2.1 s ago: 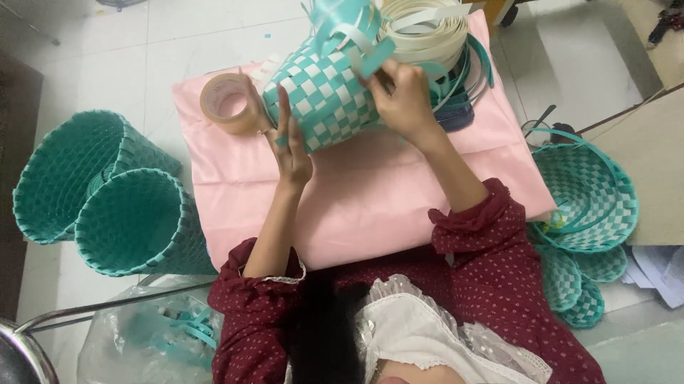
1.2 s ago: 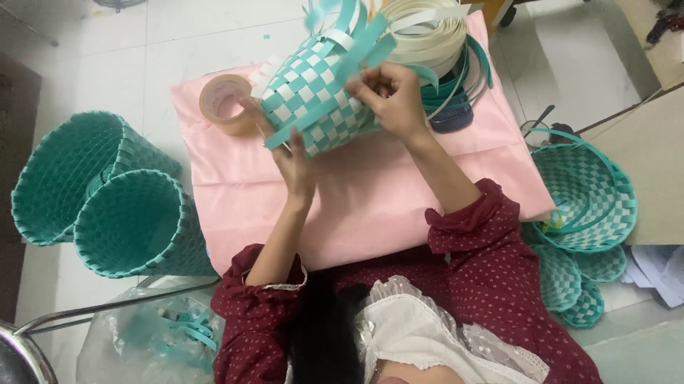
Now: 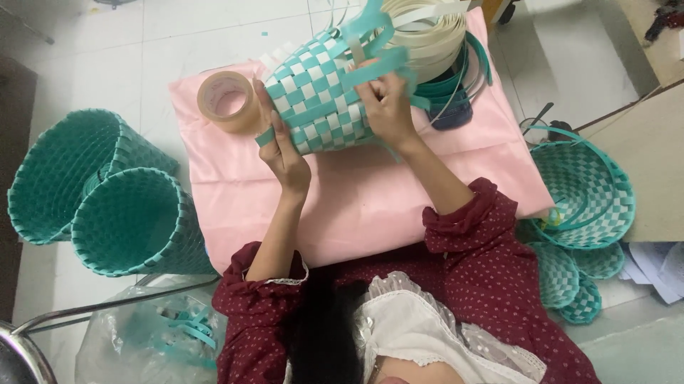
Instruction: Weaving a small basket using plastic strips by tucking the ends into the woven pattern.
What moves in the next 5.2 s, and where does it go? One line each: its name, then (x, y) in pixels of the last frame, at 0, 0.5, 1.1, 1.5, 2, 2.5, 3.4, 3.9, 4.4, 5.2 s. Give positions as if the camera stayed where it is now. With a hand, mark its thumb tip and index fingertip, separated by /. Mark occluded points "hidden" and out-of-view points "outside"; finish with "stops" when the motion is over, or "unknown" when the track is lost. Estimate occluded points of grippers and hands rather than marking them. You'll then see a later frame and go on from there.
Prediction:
teal and white partly woven basket: (318, 94) (319, 93) (319, 93) (321, 91) (324, 94) (325, 95) (333, 99) (337, 100) (340, 105) (336, 113)
long white plastic strip: (347, 39) (347, 39) (347, 39) (347, 39) (347, 39) (347, 39) (347, 39) (389, 86) (399, 105) (374, 94)
left hand: (278, 120)/(263, 88) (279, 122)/(264, 91) (274, 124)/(267, 99) (277, 126)/(231, 98) (341, 139)/(305, 93) (341, 141)/(310, 101) (344, 142)/(321, 110) (347, 144)/(328, 123) (351, 154)/(334, 128) (343, 163)/(327, 146)
right hand: (354, 79)/(355, 79) (353, 87)/(356, 89) (353, 78)/(356, 81) (358, 80)/(365, 68) (399, 75)/(396, 73) (397, 64)/(393, 51) (394, 94)/(408, 49) (414, 113)/(425, 95) (414, 132)/(423, 113) (403, 144)/(408, 119)

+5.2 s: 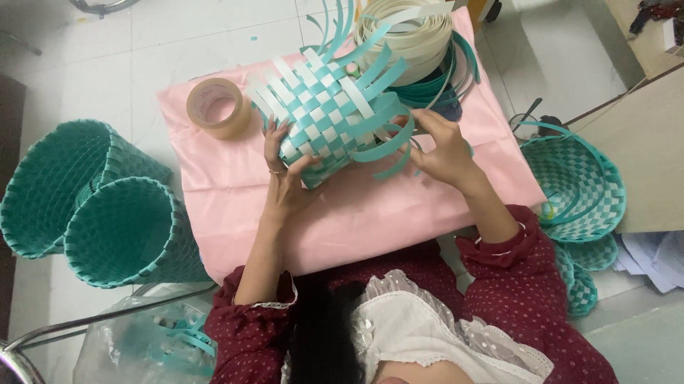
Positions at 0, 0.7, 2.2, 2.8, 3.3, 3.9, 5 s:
long white plastic strip: (358, 98) (362, 93) (399, 71) (394, 88) (376, 74) (360, 87) (410, 158)
left hand: (334, 167)/(317, 150) (333, 166)/(316, 149) (327, 169)/(309, 150) (332, 169)/(309, 147) (331, 175)/(303, 144) (328, 172)/(291, 142) (344, 166)/(303, 134)
right hand: (391, 146)/(396, 121) (397, 140)/(402, 118) (417, 65)/(427, 61) (407, 102)/(412, 93) (392, 85)/(395, 76) (376, 106)/(374, 91) (389, 128)/(386, 114)

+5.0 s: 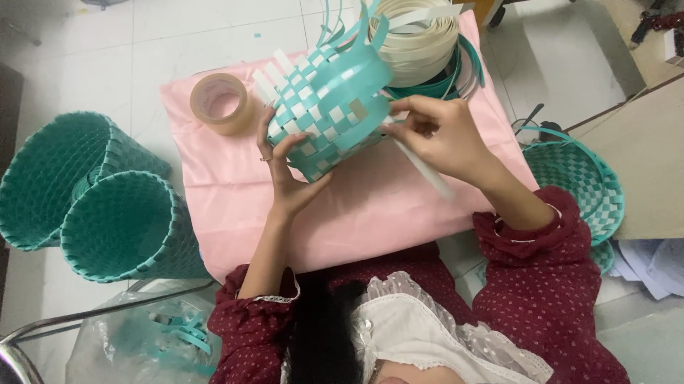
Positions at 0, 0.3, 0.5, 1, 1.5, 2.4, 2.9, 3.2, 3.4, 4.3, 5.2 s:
teal and white partly woven basket: (324, 115) (329, 118) (329, 116) (330, 117) (335, 118) (344, 123) (349, 128) (345, 135) (345, 142) (344, 137) (329, 121)
long white plastic strip: (411, 158) (416, 129) (411, 118) (401, 99) (364, 78) (414, 86) (399, 96) (401, 109) (395, 123) (383, 115) (407, 71)
left hand: (344, 164)/(304, 131) (340, 170)/(316, 142) (343, 167)/(315, 140) (341, 168)/(315, 142) (345, 169)/(322, 142) (349, 176)/(341, 154) (342, 132)/(340, 107) (384, 91)/(388, 92) (373, 116)/(381, 125) (363, 119)/(365, 105) (370, 77)/(354, 76)
right hand: (391, 127)/(388, 113) (399, 109)/(398, 91) (401, 108)/(396, 99) (417, 107)/(401, 99) (404, 123)/(401, 114) (448, 101)/(440, 94) (444, 104)/(431, 75) (448, 129)/(430, 78) (457, 134)/(441, 88) (430, 121)/(420, 72) (371, 109)/(382, 90)

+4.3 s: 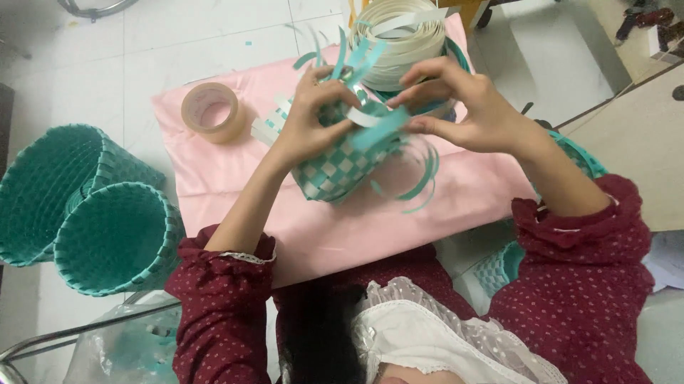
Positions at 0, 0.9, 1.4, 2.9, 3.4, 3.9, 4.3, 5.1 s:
teal and white partly woven basket: (337, 142) (322, 127) (321, 126) (300, 130) (291, 135) (292, 135) (293, 134) (280, 146)
long white plastic strip: (374, 119) (396, 76) (447, 83) (391, 64) (378, 62) (354, 60) (343, 54) (331, 107)
left hand: (355, 123)/(357, 111) (361, 83)/(345, 83) (359, 89)/(343, 85) (282, 84)/(237, 71) (277, 94)/(265, 100) (269, 97)/(260, 100) (259, 96)/(249, 103) (236, 110)/(224, 106)
right hand: (419, 125)/(407, 78) (362, 114)/(373, 96) (370, 105)/(376, 86) (314, 95)/(317, 76) (310, 95)/(308, 77) (319, 108)/(314, 95) (326, 109)/(327, 80) (311, 135)/(316, 97)

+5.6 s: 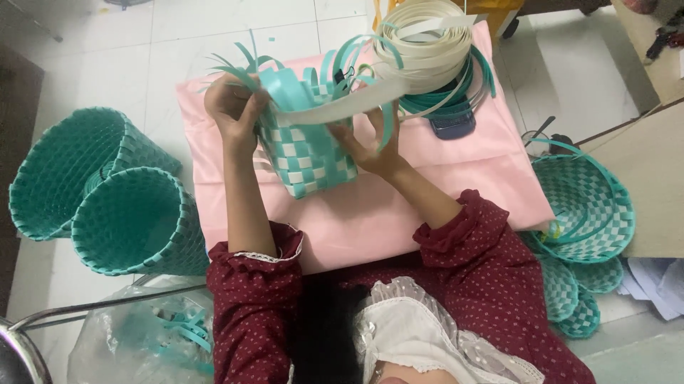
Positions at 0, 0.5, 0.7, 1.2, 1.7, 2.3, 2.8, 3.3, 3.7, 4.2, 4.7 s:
teal and white partly woven basket: (307, 137) (323, 140) (326, 140) (331, 137) (333, 135) (334, 129) stops
long white plastic strip: (347, 105) (380, 160) (391, 150) (412, 119) (403, 113) (393, 38) (418, 73) (420, 63) (408, 62) (414, 93) (419, 96)
left hand: (264, 95)/(254, 92) (299, 109)/(280, 117) (300, 110)/(281, 119) (318, 103)/(308, 107) (319, 112)/(306, 93) (319, 100)/(307, 80) (316, 99)/(308, 90) (316, 95)/(305, 91) (315, 98)/(311, 100) (319, 104)/(319, 95) (304, 105)/(310, 93)
right hand: (334, 127)/(348, 96) (343, 127)/(342, 113) (346, 116)/(345, 113) (344, 128)/(362, 106) (340, 114)/(330, 93) (348, 105)/(344, 86) (332, 96)/(343, 83) (343, 93)/(352, 72) (345, 91)/(338, 73) (344, 99)/(337, 77) (333, 94)/(338, 73)

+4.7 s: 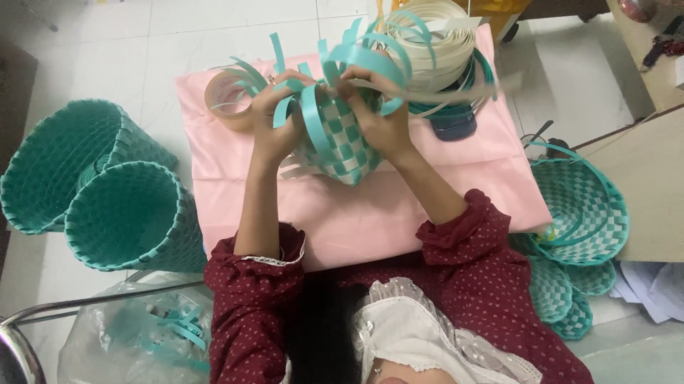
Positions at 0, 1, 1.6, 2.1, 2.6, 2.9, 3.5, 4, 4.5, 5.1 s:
teal and white partly woven basket: (338, 128) (336, 126) (338, 127) (338, 126) (338, 125) (339, 125) (338, 126) (338, 123) (337, 118) (347, 118)
long white plastic strip: (427, 97) (430, 65) (420, 43) (382, 51) (426, 61) (429, 79) (435, 70) (426, 55) (433, 44) (463, 53)
left hand: (311, 102)/(317, 90) (307, 89)/(308, 94) (311, 95)/(308, 95) (312, 92)/(314, 87) (323, 95)/(324, 83) (314, 89)/(294, 59) (318, 95)/(309, 91) (307, 99)/(312, 87) (306, 84)/(263, 41) (327, 83)/(335, 77)
right hand: (340, 92)/(347, 71) (352, 87)/(350, 86) (333, 112)/(338, 89) (332, 106)/(337, 74) (346, 94)/(361, 62) (346, 89)/(356, 67) (330, 115)/(356, 66) (332, 105)/(340, 86) (333, 94)/(337, 72) (351, 94)/(362, 84)

